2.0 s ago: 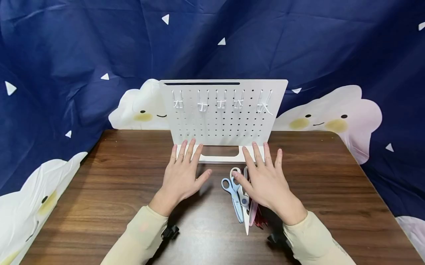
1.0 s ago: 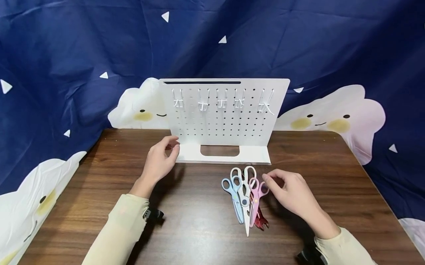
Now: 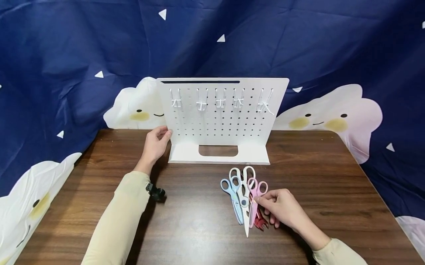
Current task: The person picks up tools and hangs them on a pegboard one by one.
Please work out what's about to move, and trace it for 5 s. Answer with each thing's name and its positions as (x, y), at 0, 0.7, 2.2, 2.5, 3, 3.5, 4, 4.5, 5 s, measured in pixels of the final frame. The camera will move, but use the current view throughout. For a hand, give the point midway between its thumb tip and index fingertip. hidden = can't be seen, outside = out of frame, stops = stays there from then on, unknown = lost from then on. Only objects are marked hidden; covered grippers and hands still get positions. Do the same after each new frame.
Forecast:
pink scissors: (255, 199) (249, 198) (255, 183) (248, 175) (233, 161) (226, 153) (214, 146) (197, 137) (187, 128)
right hand: (261, 203) (256, 201) (258, 187) (252, 180) (237, 165) (232, 157) (218, 150) (202, 140) (192, 132)

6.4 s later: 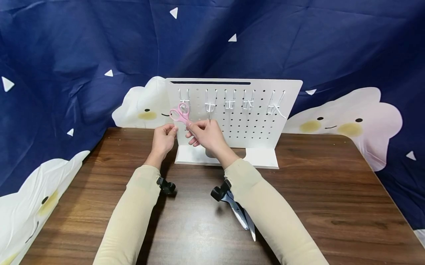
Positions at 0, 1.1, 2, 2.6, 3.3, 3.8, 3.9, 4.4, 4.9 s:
right hand: (191, 126) (197, 130) (215, 133) (222, 141) (236, 152) (241, 161) (242, 163) (248, 175) (252, 188)

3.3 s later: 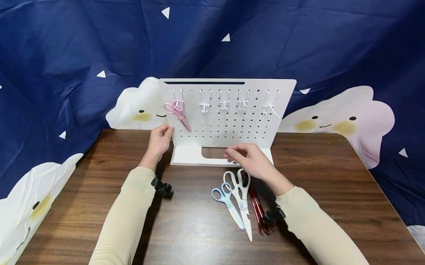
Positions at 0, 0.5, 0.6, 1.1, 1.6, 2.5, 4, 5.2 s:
large white scissors: (243, 205) (243, 205) (243, 205) (243, 205) (243, 205) (243, 202) (245, 198) (240, 187)
right hand: (231, 152) (236, 161) (238, 163) (243, 175) (248, 188) (249, 200) (249, 202) (245, 191)

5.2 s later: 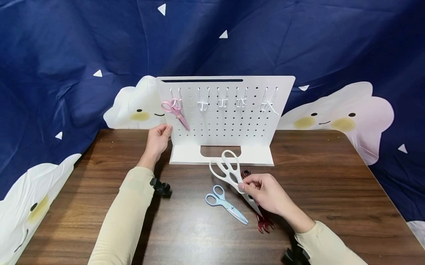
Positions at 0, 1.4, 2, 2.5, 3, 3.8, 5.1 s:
large white scissors: (238, 186) (222, 162) (215, 152) (210, 147) (208, 144) (208, 141) (208, 127)
right hand: (245, 189) (230, 166) (224, 156) (220, 152) (217, 148) (216, 145) (217, 131)

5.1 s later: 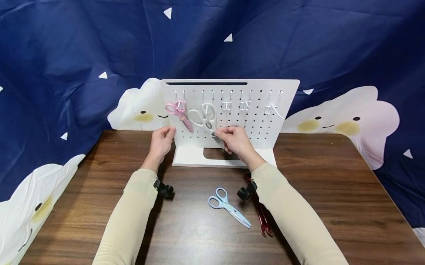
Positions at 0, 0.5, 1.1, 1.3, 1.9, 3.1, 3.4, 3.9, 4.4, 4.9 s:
large white scissors: (211, 129) (203, 124) stops
right hand: (220, 134) (228, 141) (229, 152) (231, 155) (237, 167) (255, 180) (257, 183) (257, 188) (259, 186) (258, 182)

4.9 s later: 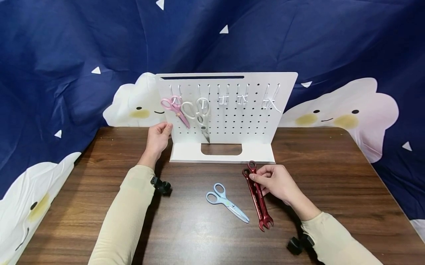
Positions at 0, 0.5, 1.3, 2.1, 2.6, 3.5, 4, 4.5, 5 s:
red wrench: (260, 194) (260, 184) (253, 171) (246, 161) (241, 155) (231, 137) (230, 133) (227, 132) (226, 125)
right hand: (256, 178) (256, 167) (250, 156) (245, 147) (240, 140) (231, 123) (230, 119) (227, 118) (227, 112)

